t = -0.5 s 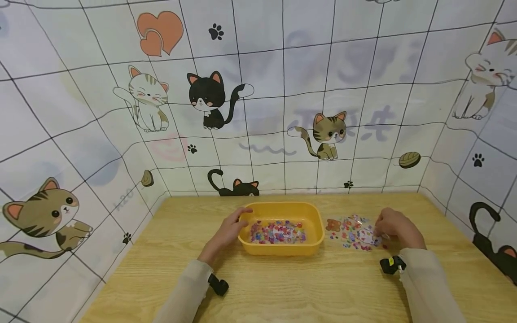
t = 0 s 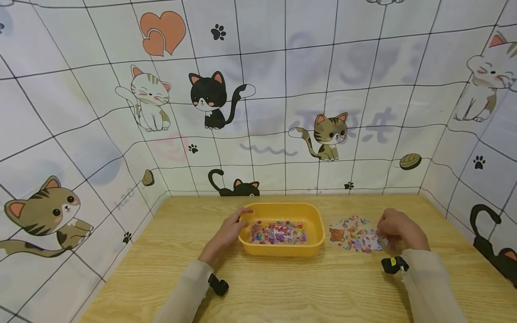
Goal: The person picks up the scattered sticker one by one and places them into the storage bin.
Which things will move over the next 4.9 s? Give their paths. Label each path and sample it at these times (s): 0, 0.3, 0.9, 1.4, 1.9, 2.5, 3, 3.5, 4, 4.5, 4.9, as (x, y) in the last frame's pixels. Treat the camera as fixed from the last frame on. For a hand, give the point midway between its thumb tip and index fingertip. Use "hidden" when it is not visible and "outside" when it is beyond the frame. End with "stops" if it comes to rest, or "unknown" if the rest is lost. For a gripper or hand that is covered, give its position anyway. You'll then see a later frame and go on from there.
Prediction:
clear sticker sheet with brown bear and white animal: (355, 239) (356, 237) (357, 235) (359, 228) (361, 223) (362, 217) (362, 215) (359, 212) (356, 212) (352, 212) (348, 213)

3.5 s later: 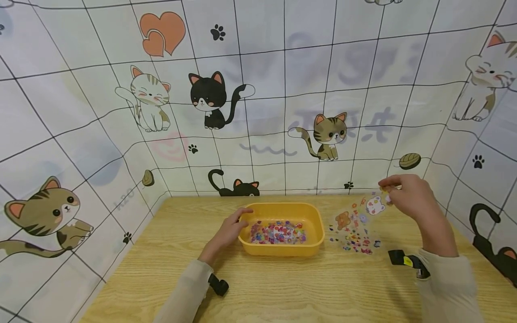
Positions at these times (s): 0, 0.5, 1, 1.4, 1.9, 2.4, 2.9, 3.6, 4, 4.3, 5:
clear sticker sheet with brown bear and white animal: (359, 212) (356, 211) (352, 211) (348, 212) (349, 208) (339, 207) (318, 209) (299, 214) (290, 218) (279, 222) (274, 227)
right hand: (387, 184) (380, 183) (375, 183) (370, 184) (372, 181) (364, 180) (344, 185) (323, 191) (310, 199) (301, 202) (298, 213)

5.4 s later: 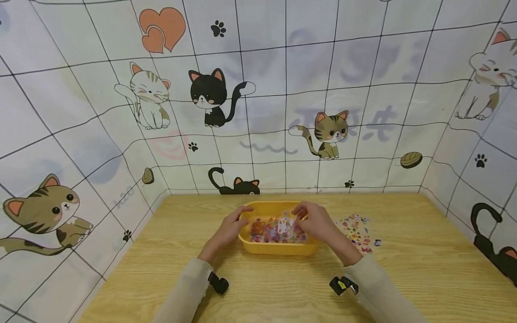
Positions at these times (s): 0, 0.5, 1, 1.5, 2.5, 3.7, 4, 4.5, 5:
right hand: (298, 219) (300, 219) (300, 224) (300, 228) (303, 238) (299, 221) (309, 211) (326, 204) (347, 203)

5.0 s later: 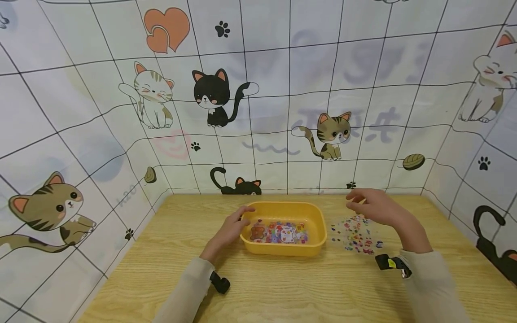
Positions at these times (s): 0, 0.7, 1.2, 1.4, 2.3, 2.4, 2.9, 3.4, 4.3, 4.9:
clear sticker sheet with small colorful stickers: (355, 231) (355, 231) (355, 231) (355, 231) (355, 229) (355, 228) (354, 228) (357, 228) (360, 223) (360, 215)
right hand: (349, 204) (367, 215) (365, 227) (366, 229) (370, 232) (370, 231) (370, 221) (371, 216) (373, 211) (370, 200)

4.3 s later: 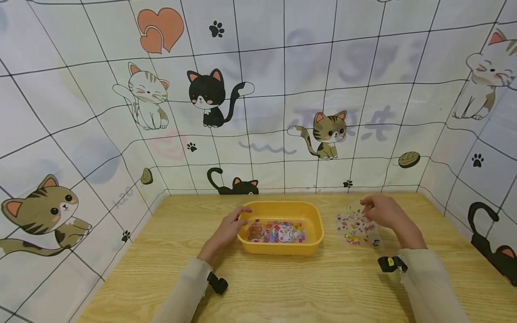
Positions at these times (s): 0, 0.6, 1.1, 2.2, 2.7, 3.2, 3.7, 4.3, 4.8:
clear sticker sheet with small colorful stickers: (355, 222) (355, 213) (350, 209) (334, 204) (325, 205) (308, 205) (297, 207) (284, 215) (283, 226)
right hand: (369, 209) (366, 198) (361, 194) (348, 191) (341, 194) (326, 200) (315, 202) (302, 211) (296, 220)

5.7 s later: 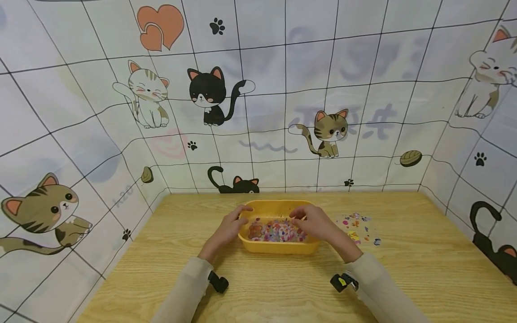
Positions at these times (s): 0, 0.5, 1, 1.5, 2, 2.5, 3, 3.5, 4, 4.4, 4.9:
right hand: (294, 220) (293, 221) (295, 216) (320, 196) (342, 194) (358, 205) (369, 220) (371, 225) stops

